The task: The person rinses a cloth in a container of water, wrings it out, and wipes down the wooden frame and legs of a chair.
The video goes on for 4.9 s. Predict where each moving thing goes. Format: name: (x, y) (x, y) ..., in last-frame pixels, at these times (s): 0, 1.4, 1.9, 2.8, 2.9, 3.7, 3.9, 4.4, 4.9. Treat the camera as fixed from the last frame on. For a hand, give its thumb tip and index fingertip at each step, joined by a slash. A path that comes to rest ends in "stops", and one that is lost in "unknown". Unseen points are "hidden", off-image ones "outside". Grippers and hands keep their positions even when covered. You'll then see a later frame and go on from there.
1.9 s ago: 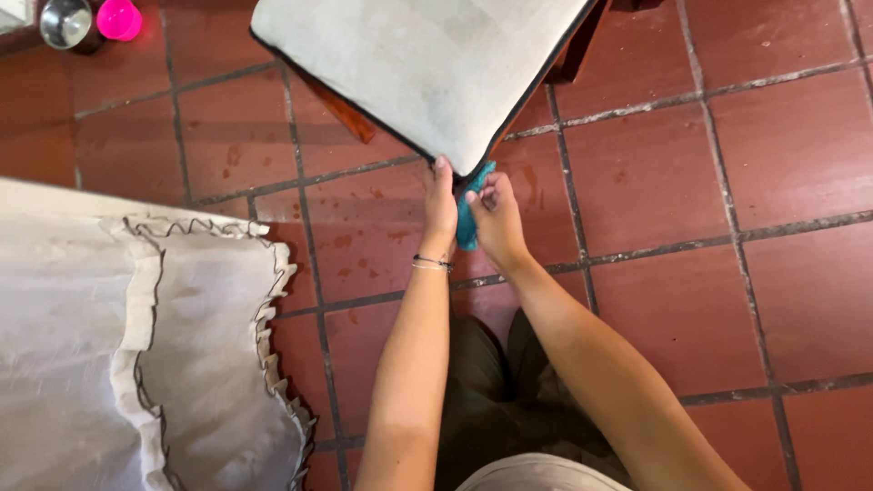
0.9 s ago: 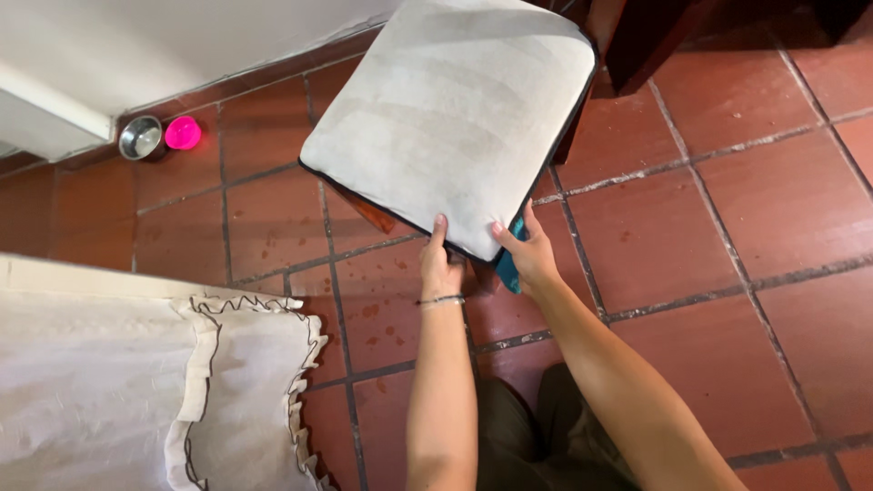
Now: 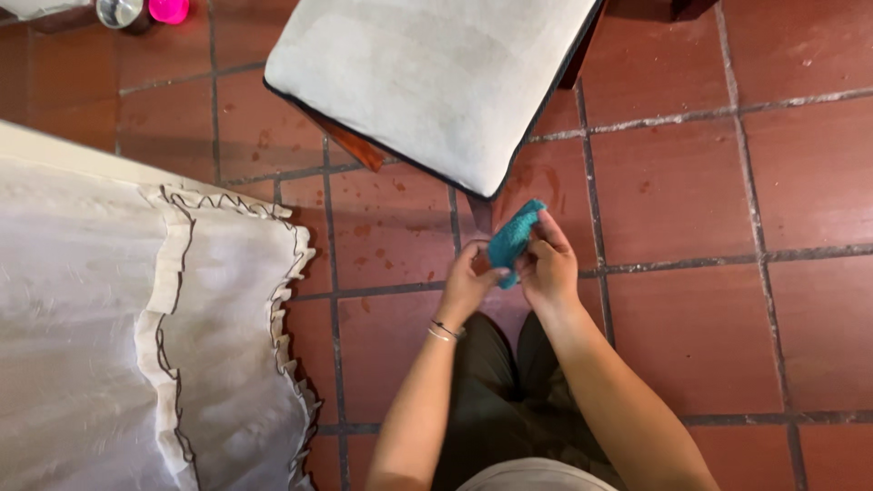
teal cloth: (513, 239) (479, 218) (480, 218) (500, 216) (501, 214) (500, 216) (504, 223) (471, 244) (495, 218)
left hand: (509, 269)/(493, 244) (477, 230)/(470, 205) (472, 223)/(468, 220) (474, 224)/(464, 212) (465, 233)/(459, 219) (473, 224)/(467, 213) (476, 221)/(470, 211) (462, 248)/(463, 245) (481, 238)/(474, 235)
right hand: (534, 232)/(535, 206) (496, 236)/(517, 198) (489, 222)/(505, 197) (489, 227)/(520, 196) (484, 226)/(532, 198) (478, 233)/(520, 203) (476, 237)/(513, 219) (458, 264)/(482, 227) (496, 222)/(498, 217)

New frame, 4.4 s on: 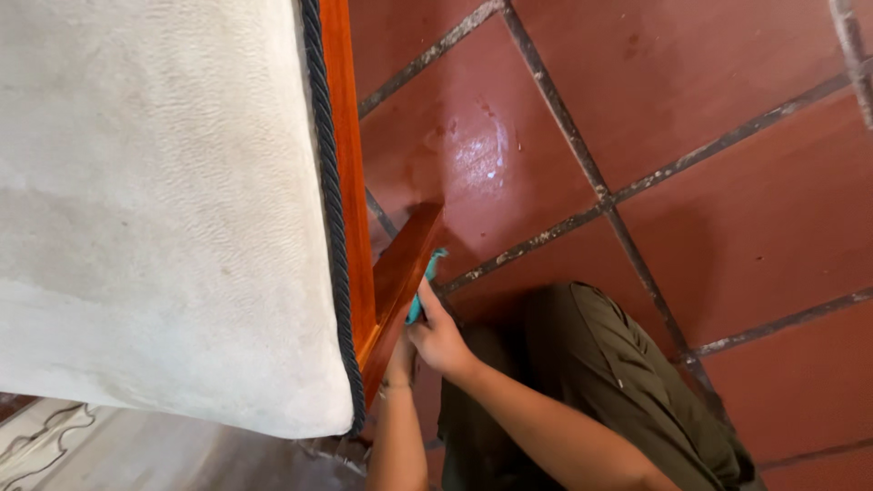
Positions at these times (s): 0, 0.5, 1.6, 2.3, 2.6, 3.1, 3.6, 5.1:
teal cloth: (423, 286) (437, 228) (434, 248) (432, 253) (433, 240) (436, 239) (437, 230) (434, 243)
left hand: (416, 295)/(419, 282) (425, 282)/(421, 271) (423, 278)/(413, 272) stops
right hand: (417, 326)/(419, 267) (440, 235)/(441, 223) (437, 238)/(429, 230) (434, 247)/(436, 250) (432, 236)/(436, 243) (434, 239)/(444, 247) (440, 229)/(443, 225) (437, 237)/(437, 230)

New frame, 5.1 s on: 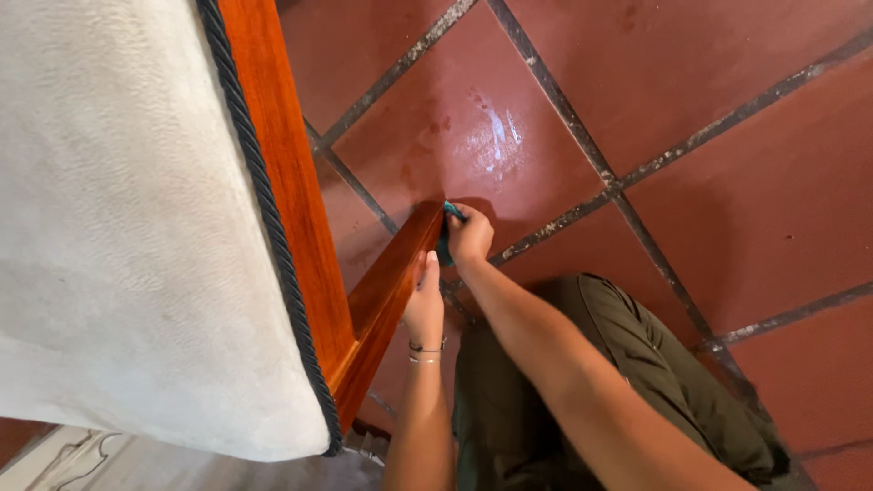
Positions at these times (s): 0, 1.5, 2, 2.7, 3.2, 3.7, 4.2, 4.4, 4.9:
teal cloth: (447, 225) (359, 349) (426, 297) (461, 238) (330, 325) (457, 255) (415, 284) (312, 345) (306, 348)
wooden chair with white cushion: (170, 239) (170, 239) (185, 238) (258, 252) stops
left hand: (432, 258)/(424, 252) (233, 355)/(276, 280) (314, 324)/(356, 245) (420, 260)/(395, 251) (321, 335)/(305, 327) (424, 263)/(413, 247) (376, 296)/(368, 291) (290, 360)/(286, 368) (273, 359)/(243, 342)
right hand: (450, 219)/(451, 211) (363, 383)/(377, 290) (390, 312)/(419, 227) (520, 239)/(549, 220) (345, 317)/(350, 315) (481, 242)/(500, 240) (415, 268)/(432, 258) (329, 329)/(337, 315) (320, 344)/(327, 327)

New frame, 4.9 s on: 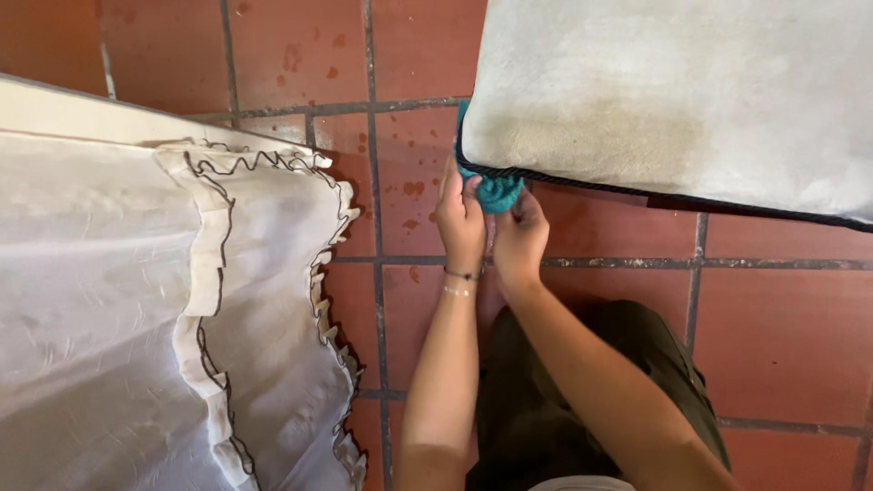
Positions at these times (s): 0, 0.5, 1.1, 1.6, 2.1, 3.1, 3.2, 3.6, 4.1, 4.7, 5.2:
teal cloth: (494, 188) (478, 195) (474, 205) (472, 204) (490, 218) (683, 55) (683, 46) (742, 2) outside outside hidden
left hand: (472, 177)/(456, 145) (489, 207)/(456, 168) (488, 204)/(482, 178) (484, 219)/(493, 213) (486, 216)/(489, 197) (664, 85)/(647, 3) (664, 93)/(642, 17) (712, 46)/outside (751, 22)/outside outside unknown
right hand: (500, 194)/(503, 187) (509, 216)/(533, 191) (503, 237)/(509, 228) (502, 232)/(498, 229) (502, 235)/(499, 221) (705, 98)/(769, 16) (705, 108)/(753, 26) (764, 45)/outside (749, 39)/outside (769, 37)/outside unknown

